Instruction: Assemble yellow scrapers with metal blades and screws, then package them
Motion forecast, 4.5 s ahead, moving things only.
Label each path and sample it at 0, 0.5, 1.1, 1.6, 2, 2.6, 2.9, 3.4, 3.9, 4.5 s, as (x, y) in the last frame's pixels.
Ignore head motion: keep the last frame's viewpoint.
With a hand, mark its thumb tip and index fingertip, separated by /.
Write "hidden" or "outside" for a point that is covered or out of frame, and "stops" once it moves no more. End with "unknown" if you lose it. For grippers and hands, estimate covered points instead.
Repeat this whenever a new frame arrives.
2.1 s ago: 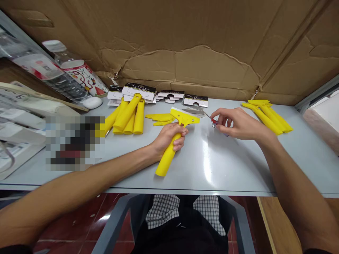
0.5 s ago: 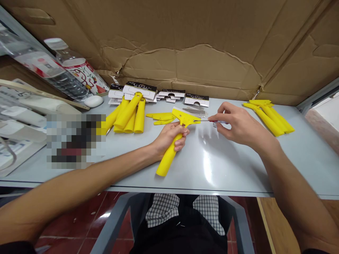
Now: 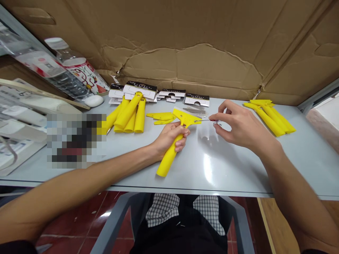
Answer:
right hand: (217, 122)/(211, 120) (217, 120)/(213, 122) (216, 120)/(212, 121) (216, 121)/(214, 125) (214, 122)/(214, 131) (213, 123)/(211, 130) (213, 120)/(212, 123) (223, 112)/(226, 121) (221, 121)/(216, 124) (216, 124)/(213, 125)

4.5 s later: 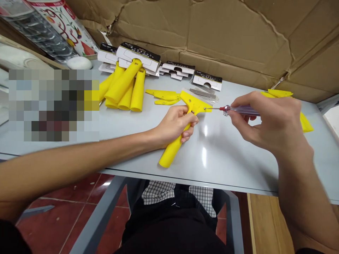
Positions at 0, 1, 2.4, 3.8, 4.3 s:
right hand: (234, 111)/(231, 112) (237, 110)/(234, 113) (231, 112)/(237, 110) (234, 107)/(233, 111) (234, 117)/(227, 118)

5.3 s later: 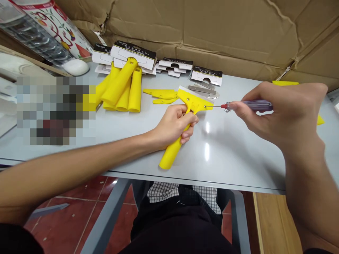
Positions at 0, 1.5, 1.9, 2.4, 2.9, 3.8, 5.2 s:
right hand: (231, 102)/(245, 108) (233, 106)/(240, 103) (233, 109)/(242, 102) (232, 109)/(237, 107) (246, 110)/(231, 111) (232, 109)/(241, 105) (228, 109)/(240, 105)

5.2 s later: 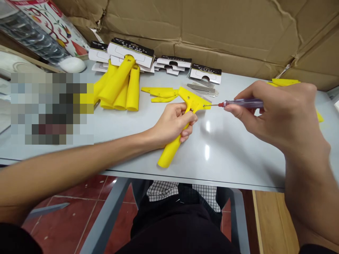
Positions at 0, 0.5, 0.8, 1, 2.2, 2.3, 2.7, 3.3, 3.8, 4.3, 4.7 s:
yellow scraper: (182, 128) (182, 128) (182, 129) (182, 128) (186, 107) (185, 110) (180, 110) (189, 114) (192, 119) stops
clear-handled screwdriver with red collar: hidden hidden (246, 101) (248, 100) (252, 98) (250, 98) (249, 96) (255, 94) (265, 105) stops
left hand: (198, 118)/(193, 120) (198, 118)/(192, 120) (199, 119)/(192, 120) (199, 118)/(191, 121) (197, 96)/(189, 78) (198, 98)/(193, 85) (197, 101)/(192, 97) (195, 97)/(194, 100) (203, 104)/(199, 104) stops

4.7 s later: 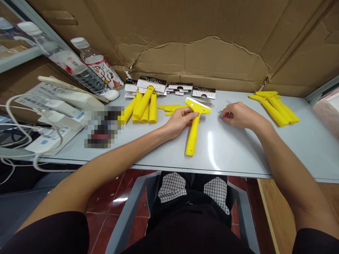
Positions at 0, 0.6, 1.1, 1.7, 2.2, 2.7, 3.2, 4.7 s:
yellow scraper: (194, 125) (194, 125) (194, 126) (195, 126) (195, 128) (195, 129) (195, 125) (192, 114)
left hand: (202, 114)/(200, 114) (202, 114)/(200, 114) (202, 114)/(200, 115) (202, 116)/(201, 117) (206, 119)/(203, 118) (205, 120)/(203, 119) (200, 113)/(200, 114) (193, 118)/(199, 113)
right hand: (226, 119)/(223, 120) (224, 116)/(223, 118) (224, 115)/(221, 117) (212, 111)/(210, 112) (206, 115)/(205, 115) (206, 114)/(206, 113) (208, 113)/(211, 108) (220, 105)/(223, 103)

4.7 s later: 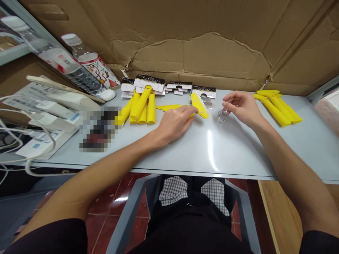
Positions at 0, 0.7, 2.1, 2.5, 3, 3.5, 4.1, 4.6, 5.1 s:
yellow scraper: (192, 115) (185, 117) (193, 131) (193, 131) (195, 136) (193, 140) (194, 139) (193, 138) (193, 128)
left hand: (193, 119)/(199, 114) (191, 105)/(190, 102) (198, 116)/(197, 114) (198, 116)/(197, 114) (201, 120)/(199, 119) (204, 124)/(199, 123) (205, 124)/(201, 122) (206, 124)/(201, 123) (198, 112)/(194, 112)
right hand: (220, 105)/(224, 103) (224, 112)/(222, 112) (229, 115)/(225, 114) (227, 121)/(223, 123) (215, 116)/(215, 116) (207, 120)/(205, 122) (207, 119)/(199, 114) (207, 118)/(196, 110) (227, 92)/(226, 90)

